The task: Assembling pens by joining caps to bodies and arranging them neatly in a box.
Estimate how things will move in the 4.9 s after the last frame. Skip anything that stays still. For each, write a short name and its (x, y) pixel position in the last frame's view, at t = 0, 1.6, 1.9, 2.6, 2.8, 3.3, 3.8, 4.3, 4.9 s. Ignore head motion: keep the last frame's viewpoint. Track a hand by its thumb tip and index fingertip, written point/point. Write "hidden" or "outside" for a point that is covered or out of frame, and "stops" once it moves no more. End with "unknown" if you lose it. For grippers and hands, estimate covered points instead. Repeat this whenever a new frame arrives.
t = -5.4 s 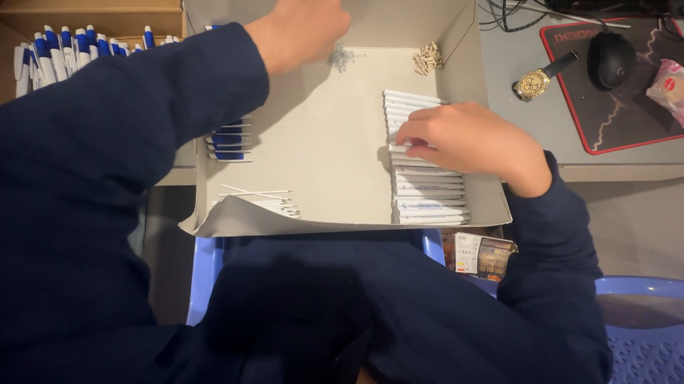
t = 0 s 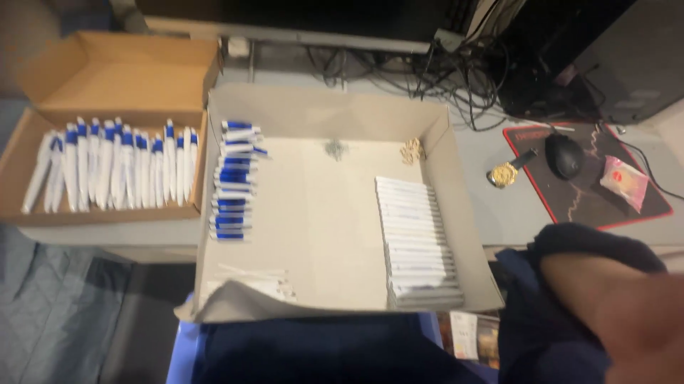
white pen with blue cap: hidden hidden hidden hidden hidden hidden (148, 106) (290, 193) (314, 184)

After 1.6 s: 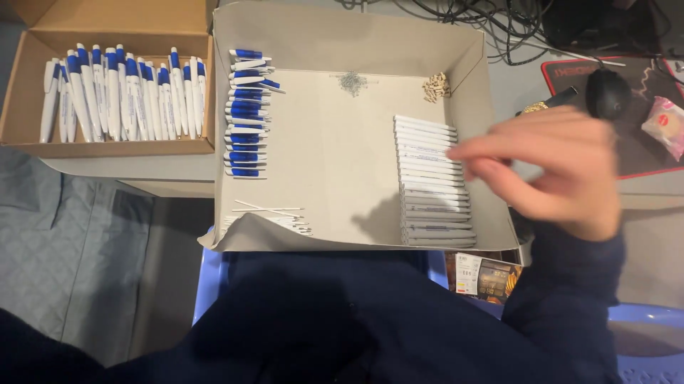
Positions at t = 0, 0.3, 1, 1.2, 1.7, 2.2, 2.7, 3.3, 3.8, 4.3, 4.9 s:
white pen with blue cap: hidden hidden hidden hidden hidden (142, 18) (304, 124) (331, 114) (336, 103) (348, 131) (355, 135)
right hand: (472, 154)/(454, 156) (422, 177)/(412, 180) (414, 187)/(403, 186) (414, 187)/(403, 185) (415, 185)/(403, 183) (419, 168)/(408, 167) (415, 144)/(401, 144) (412, 123)/(398, 123) (407, 130)/(395, 120) (393, 141)/(386, 129) (397, 135)/(395, 141)

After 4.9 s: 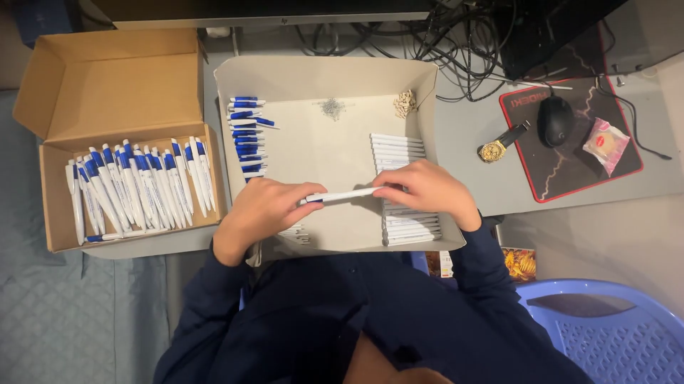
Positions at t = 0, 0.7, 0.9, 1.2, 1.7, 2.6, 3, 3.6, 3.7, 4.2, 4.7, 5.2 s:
right hand: (377, 191)/(375, 194) (384, 183)/(384, 189) (383, 183)/(383, 189) (382, 184)/(383, 189) (383, 180)/(387, 190) (382, 182)/(388, 193) (382, 180)/(388, 190) (382, 182)/(386, 190) (383, 183)/(386, 189) (382, 186)/(385, 186) (383, 189)/(387, 185) (381, 180)/(388, 190)

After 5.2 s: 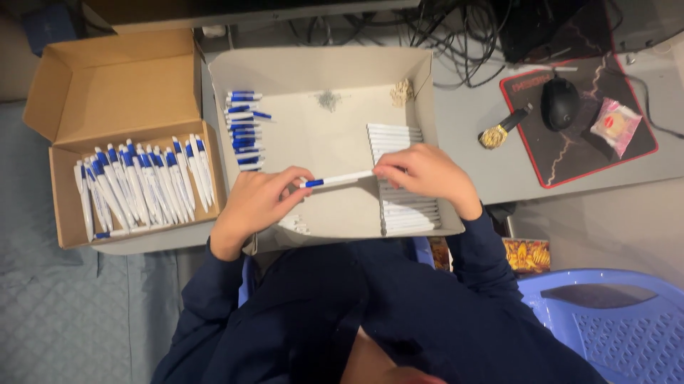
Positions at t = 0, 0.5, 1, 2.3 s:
left hand: (304, 191)/(310, 179) (305, 188)/(309, 180) (304, 192)/(310, 180) (307, 185)/(306, 195)

